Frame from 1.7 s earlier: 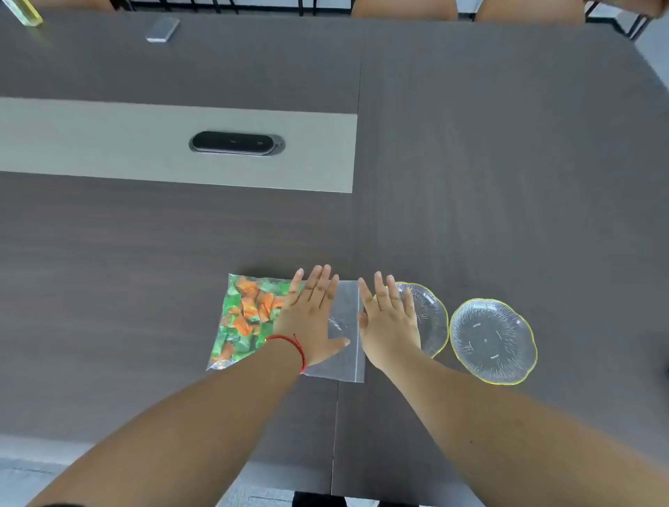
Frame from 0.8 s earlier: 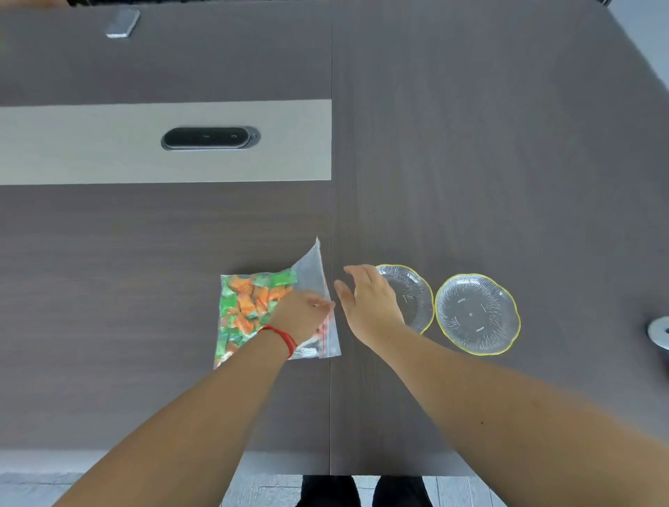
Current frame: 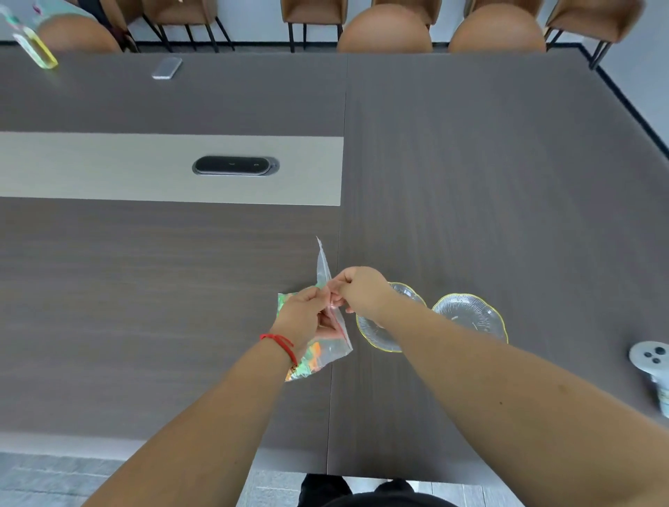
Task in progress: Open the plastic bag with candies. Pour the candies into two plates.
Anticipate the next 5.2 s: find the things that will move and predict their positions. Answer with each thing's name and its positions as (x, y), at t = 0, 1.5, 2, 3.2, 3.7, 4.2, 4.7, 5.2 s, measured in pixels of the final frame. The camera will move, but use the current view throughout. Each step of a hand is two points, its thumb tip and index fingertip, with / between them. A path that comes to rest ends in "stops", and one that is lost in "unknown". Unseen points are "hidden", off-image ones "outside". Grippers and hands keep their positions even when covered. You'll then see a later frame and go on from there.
clear plastic zip bag: (317, 326) (335, 269) (362, 293) (362, 289) (360, 289) (362, 286) (355, 280) (327, 281)
left hand: (329, 292)/(335, 302) (295, 325)/(301, 313) (277, 307)/(279, 303) (308, 247)/(314, 248) (301, 241)/(307, 242) (307, 236)/(311, 234) (296, 228)/(303, 226) (259, 233)/(265, 232)
right hand: (329, 284)/(330, 295) (333, 200)/(329, 213) (408, 236)/(409, 246) (434, 286)/(435, 280) (433, 291)/(434, 282) (431, 291)/(433, 282) (425, 288)/(428, 279) (409, 276)/(408, 266)

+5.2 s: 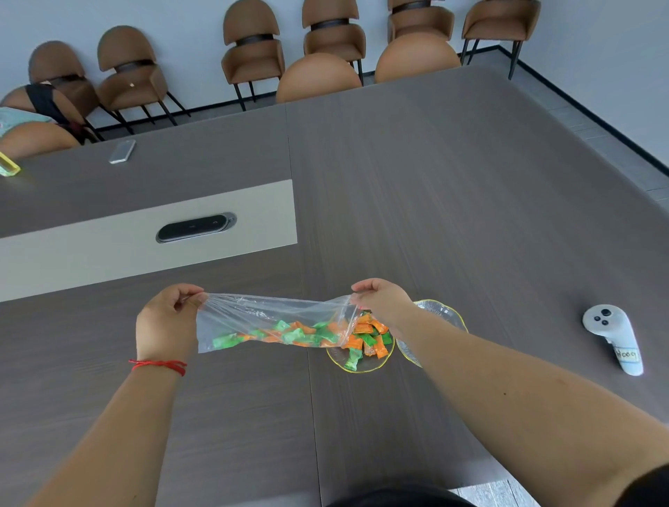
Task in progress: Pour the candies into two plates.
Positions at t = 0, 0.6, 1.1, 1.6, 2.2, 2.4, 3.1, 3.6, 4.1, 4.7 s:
clear plastic zip bag: (277, 322) (297, 309) (365, 302) (378, 304) (387, 296) (392, 291) (404, 287) (408, 291) (409, 289) (398, 265)
left hand: (199, 294)/(205, 292) (212, 286)/(218, 284) (322, 261)/(328, 262) (372, 248)/(374, 248) (419, 233)/(415, 234) (439, 231)/(432, 232) (481, 226)/(465, 224) (488, 228)/(470, 228) (479, 217)/(456, 220) (464, 186)/(452, 192)
right hand: (353, 299)/(351, 290) (376, 277)/(374, 269) (458, 299)/(460, 290) (473, 320)/(474, 313) (483, 324)/(486, 318) (485, 325)/(487, 320) (493, 326)/(493, 321) (502, 325)/(500, 320) (498, 321)/(494, 315) (497, 295)/(498, 288)

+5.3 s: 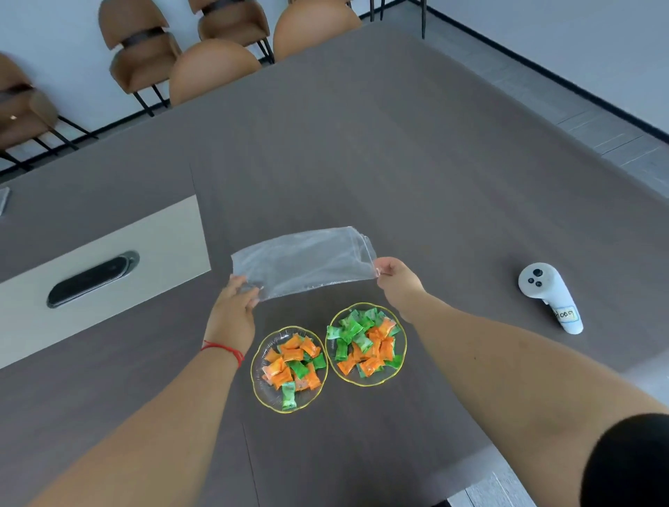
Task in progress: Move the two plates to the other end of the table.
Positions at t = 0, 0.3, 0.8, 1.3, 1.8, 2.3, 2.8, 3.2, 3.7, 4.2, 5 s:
clear plastic zip bag: (303, 262) (314, 280) stops
gold-rimmed glass plate: (289, 369) (289, 369) (289, 369) (279, 365) (171, 325) (83, 266) (137, 241) (156, 240) (153, 240) (148, 239) (146, 238)
gold-rimmed glass plate: (366, 344) (366, 344) (365, 343) (359, 337) (303, 276) (216, 203) (188, 208) (195, 215) (198, 215) (201, 217) (203, 217)
left hand: (245, 300)/(257, 291) (246, 338)/(251, 305) (261, 371)/(263, 374) (251, 369)/(259, 370) (150, 337)/(155, 337) (67, 285)/(79, 288) (119, 260)/(130, 261) (139, 255)/(149, 262) (133, 256)/(147, 261) (127, 258)/(138, 262) (129, 258)/(135, 262)
right hand: (388, 278)/(372, 265) (388, 285)/(378, 264) (390, 312)/(390, 316) (390, 307)/(391, 322) (348, 253)/(342, 267) (265, 190)/(262, 204) (226, 196)/(222, 203) (229, 204)/(225, 211) (232, 204)/(226, 213) (232, 205)/(232, 209) (229, 202)/(235, 209)

